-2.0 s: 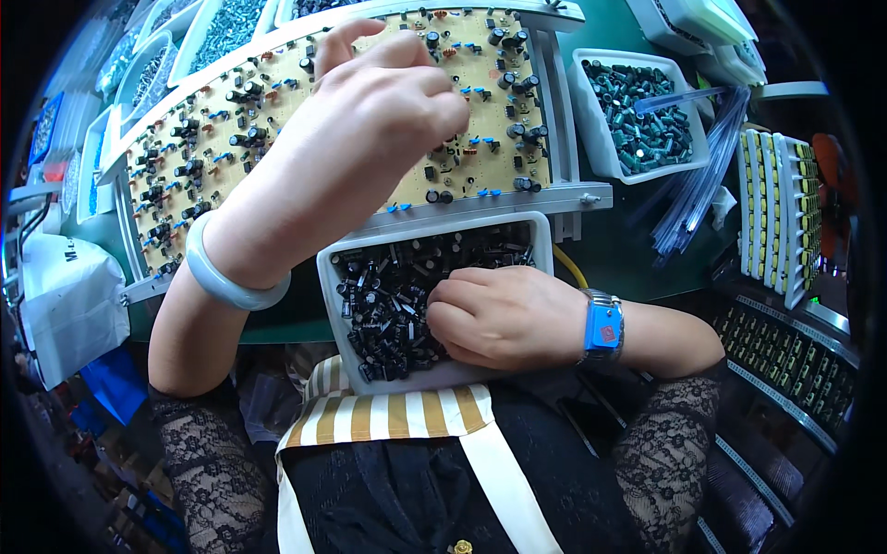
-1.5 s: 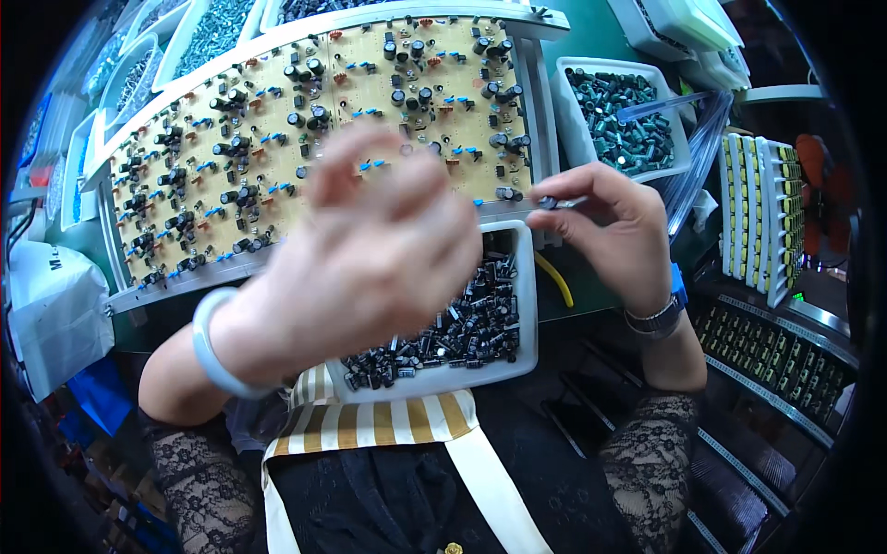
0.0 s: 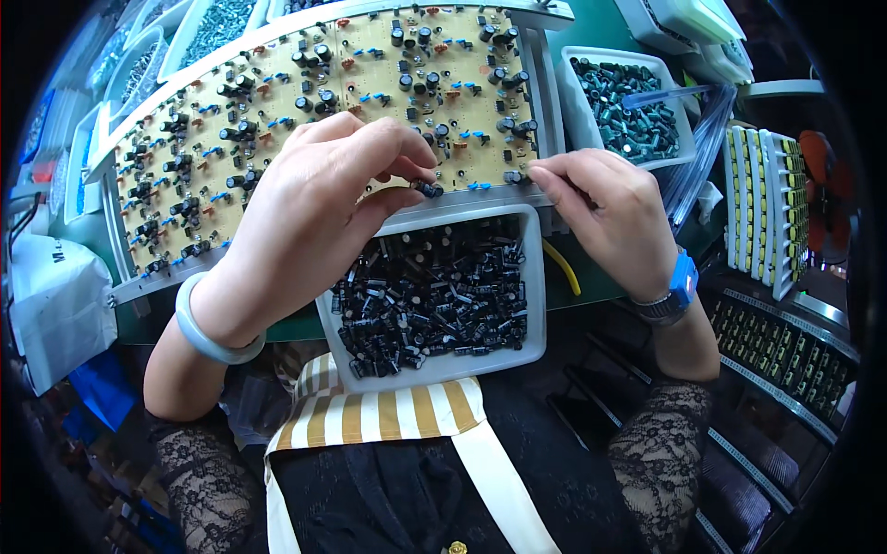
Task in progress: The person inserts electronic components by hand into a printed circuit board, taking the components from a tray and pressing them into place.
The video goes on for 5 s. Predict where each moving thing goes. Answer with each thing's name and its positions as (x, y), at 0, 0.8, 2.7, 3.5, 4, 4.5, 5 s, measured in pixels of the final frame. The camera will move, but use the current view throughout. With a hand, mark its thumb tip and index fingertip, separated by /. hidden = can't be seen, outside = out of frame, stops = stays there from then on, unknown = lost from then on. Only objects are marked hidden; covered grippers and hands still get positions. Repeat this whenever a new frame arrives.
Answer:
white tray of black capacitors: (432, 294) (432, 294) (624, 67) outside outside (592, 9) (587, 16)
small black capacitor: (427, 187) (441, 176) hidden hidden hidden hidden hidden
left hand: (409, 200)/(425, 172) (433, 172)/(443, 172) unknown
right hand: (537, 184)/(547, 169) (437, 338)/(447, 318) (713, 172)/(697, 167) (646, 29)/(648, 37) (635, 40)/(634, 45) (620, 60)/(637, 76) (630, 53)/(625, 66)

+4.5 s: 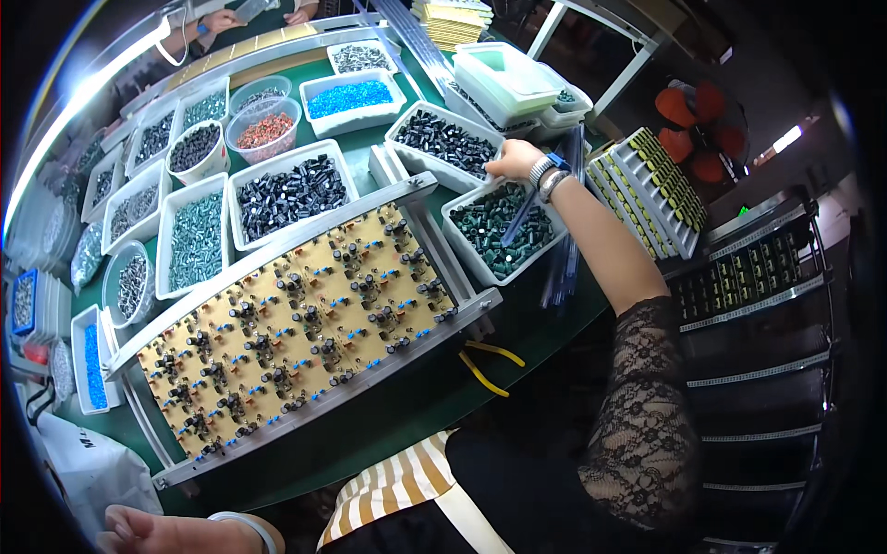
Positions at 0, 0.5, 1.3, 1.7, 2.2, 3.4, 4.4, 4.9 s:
white tray of green capacitors: (504, 227) (504, 227) (504, 227) (504, 227) (499, 230) (498, 223) (394, 437) (292, 493)
right hand: (481, 169)/(499, 173) (488, 155)/(488, 168) (518, 179)/(531, 180) (532, 209)/(550, 204) (534, 206)/(546, 206) (536, 191)/(545, 187) (496, 375)/(506, 371) (363, 457)/(372, 441)

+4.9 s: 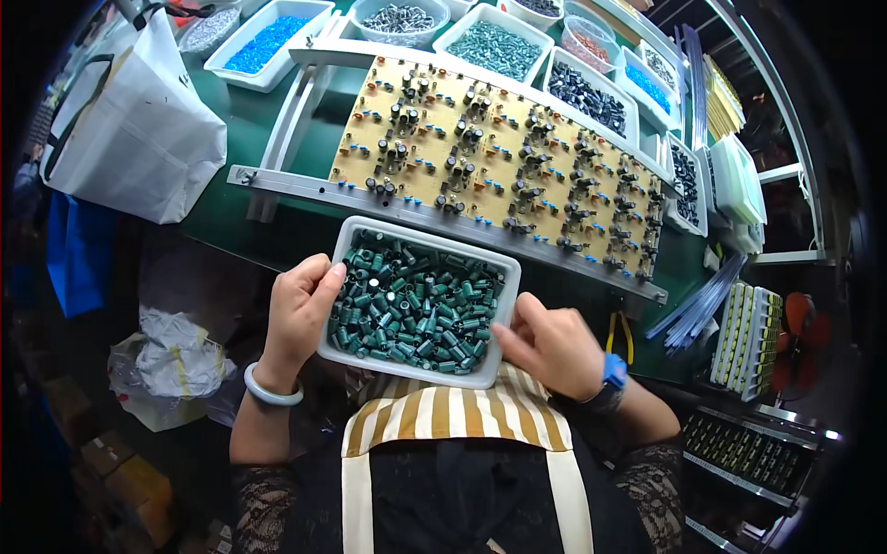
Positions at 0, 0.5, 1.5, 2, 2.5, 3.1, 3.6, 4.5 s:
white tray of green capacitors: (419, 302) (406, 277) stops
small green capacitor: hidden hidden (437, 186) (413, 176) (406, 172) stops
small green capacitor: hidden hidden hidden (411, 257) (360, 200) (339, 162) stops
left hand: (342, 266)/(322, 297) (408, 282)/(419, 251) (432, 305)/(443, 283) (398, 265)/(395, 246) (353, 214)/(354, 187) (329, 165)/(330, 154) stops
right hand: (498, 327)/(518, 321) (449, 318)/(443, 291) (457, 199)/(443, 173) (442, 183)/(426, 169) (439, 187)/(417, 173) (434, 321)/(427, 298) (451, 322)/(439, 308) (451, 229)/(428, 194)

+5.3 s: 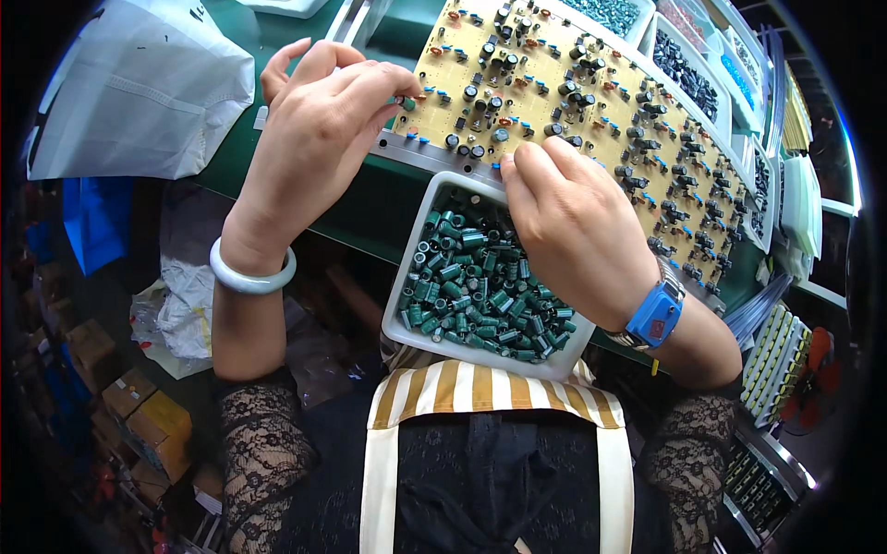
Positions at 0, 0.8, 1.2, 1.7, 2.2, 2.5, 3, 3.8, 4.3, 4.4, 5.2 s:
small green capacitor: hidden (559, 116) (563, 93) (532, 93) (518, 90) stops
small green capacitor: hidden hidden hidden hidden hidden (431, 117) (427, 62) stops
small green capacitor: hidden hidden hidden hidden hidden hidden hidden hidden (576, 78) (567, 70) (537, 57)
left hand: (385, 107)/(404, 97) (476, 209)/(494, 192) (503, 309)/(504, 301) (503, 312)/(504, 300) (493, 249)/(517, 225) (425, 132)/(437, 86) (408, 63)/(417, 51) (414, 62)/(437, 46) (506, 312)/(505, 295) (499, 316)/(501, 303) (521, 310)/(530, 288)
right hand: (530, 204)/(516, 162) (566, 139)/(560, 106) (568, 108)/(552, 82) (546, 108)/(544, 89) (532, 105)/(532, 84) (522, 161)/(537, 146) (487, 310)/(494, 290) (507, 270)/(494, 242) (584, 90)/(574, 77) (576, 83)/(568, 68) (543, 64)/(541, 47)

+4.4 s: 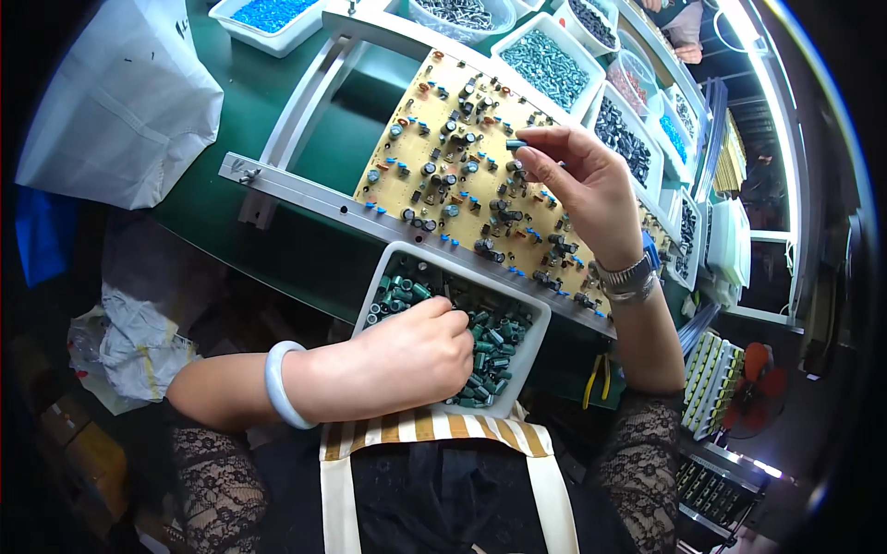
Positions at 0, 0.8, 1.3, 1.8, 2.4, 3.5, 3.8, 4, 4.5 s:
small green capacitor: (514, 144) (488, 129) (488, 128) (487, 127) (487, 127) hidden hidden hidden hidden
small green capacitor: hidden hidden (429, 188) (394, 108) (405, 88) (419, 89) stops
left hand: (439, 367)/(440, 354) (461, 362)/(469, 343) (400, 209)/(418, 183) (384, 117)/(391, 99) (392, 84)/(407, 68) (427, 361)/(423, 352) (430, 359)/(436, 348) (435, 361)/(460, 340) (442, 359)/(475, 333)
right hand: (521, 158)/(515, 141) (493, 137)/(493, 119) (499, 150)/(473, 135) (421, 363)/(408, 333) (420, 381)/(416, 355) (466, 107)/(482, 97) (471, 108)/(481, 96) (480, 102)/(486, 92) (479, 97)/(486, 90)

